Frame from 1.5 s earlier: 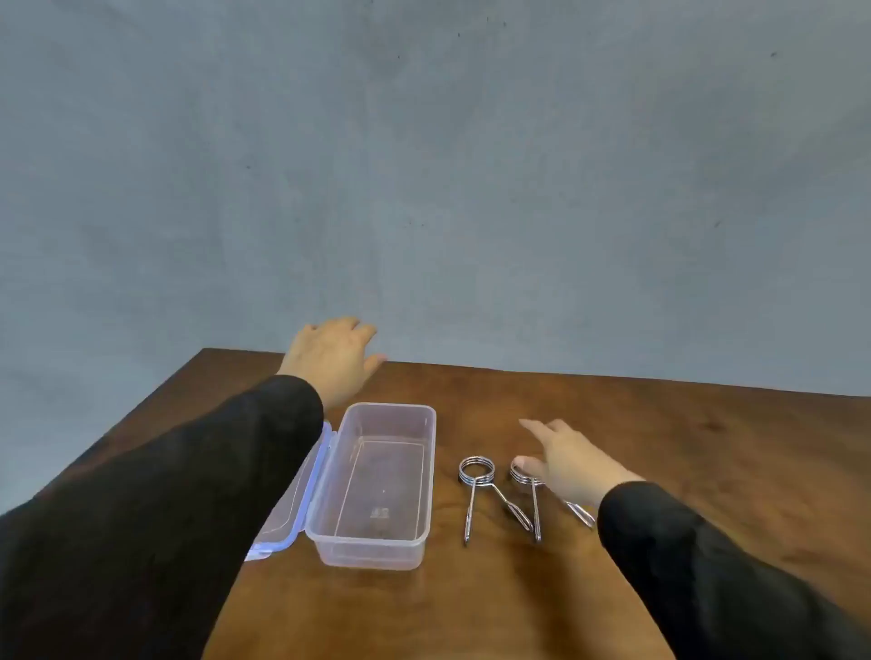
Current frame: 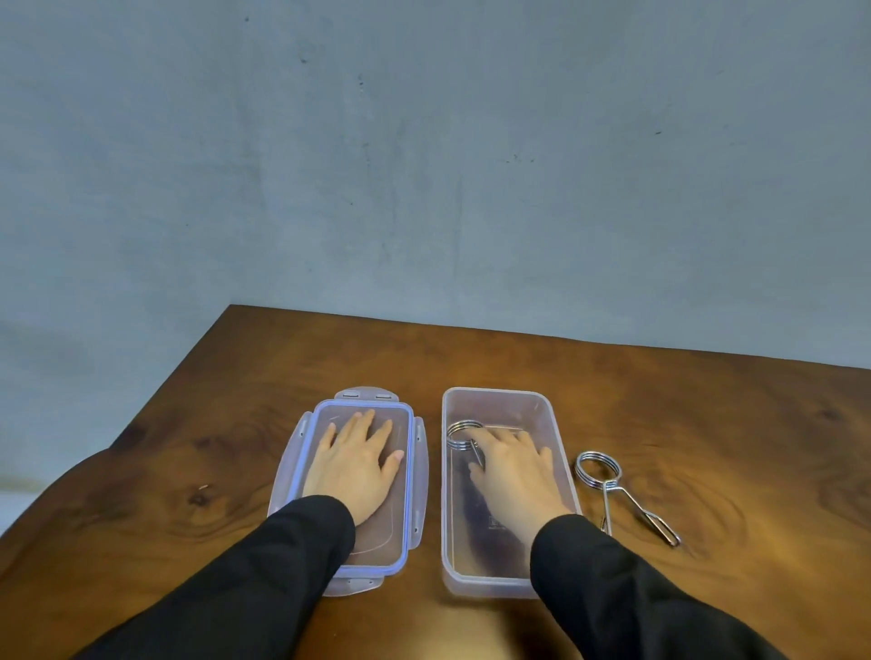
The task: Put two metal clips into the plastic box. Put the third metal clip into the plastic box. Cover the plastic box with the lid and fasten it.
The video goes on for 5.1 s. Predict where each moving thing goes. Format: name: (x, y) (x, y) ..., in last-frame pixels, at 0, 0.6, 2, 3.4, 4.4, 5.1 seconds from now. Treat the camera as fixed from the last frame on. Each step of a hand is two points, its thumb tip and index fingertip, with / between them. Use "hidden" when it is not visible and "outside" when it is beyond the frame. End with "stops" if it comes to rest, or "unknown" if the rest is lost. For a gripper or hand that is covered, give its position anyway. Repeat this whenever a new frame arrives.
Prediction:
metal spring clip: (619, 497) (619, 497) (506, 417) (477, 439) (494, 450) (494, 450)
clear lid with blue rim: (351, 490) (351, 490) (351, 490) (351, 490) (338, 468) (507, 403)
left hand: (400, 444)/(389, 415) (399, 448)/(387, 414) (399, 448)/(388, 415) (399, 447)/(387, 416) (418, 456)/(409, 461) (429, 362)/(450, 377)
right hand: (470, 457)/(465, 423) (461, 456)/(471, 413) (502, 433)/(495, 385) (468, 457)/(465, 414) (562, 459)/(548, 438) (590, 414)/(565, 459)

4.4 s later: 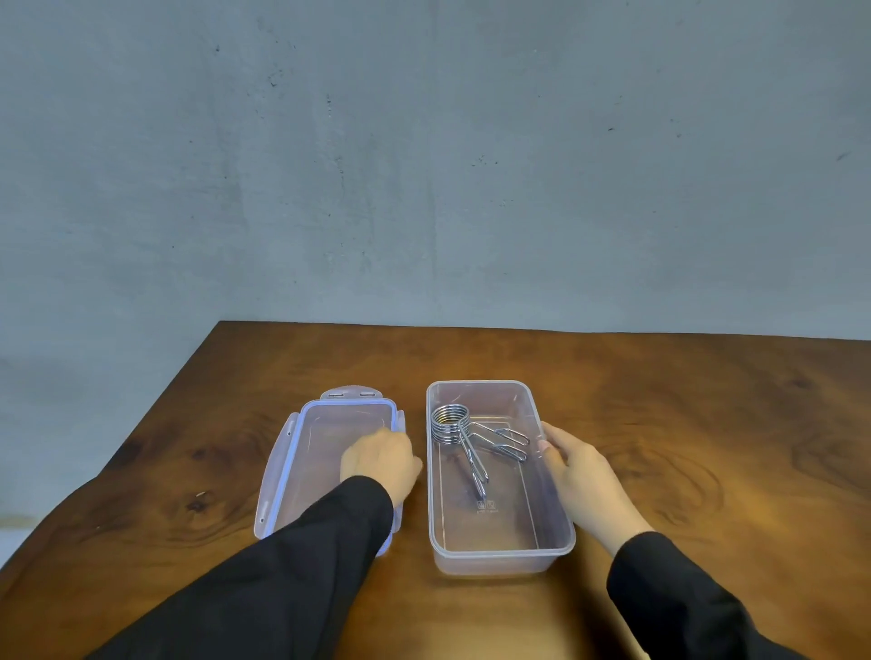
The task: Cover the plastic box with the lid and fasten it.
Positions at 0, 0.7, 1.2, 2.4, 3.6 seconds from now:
clear lid with blue rim: (333, 469) (491, 394) (496, 463) stops
left hand: (407, 448)/(400, 454) (403, 350)/(423, 363) (423, 426)/(408, 460) (443, 465)/(432, 428) (510, 570)/(506, 503)
right hand: (541, 438)/(528, 421) (558, 390)/(539, 434) (559, 444)/(579, 480) (552, 458)/(535, 432) (475, 384)/(478, 380)

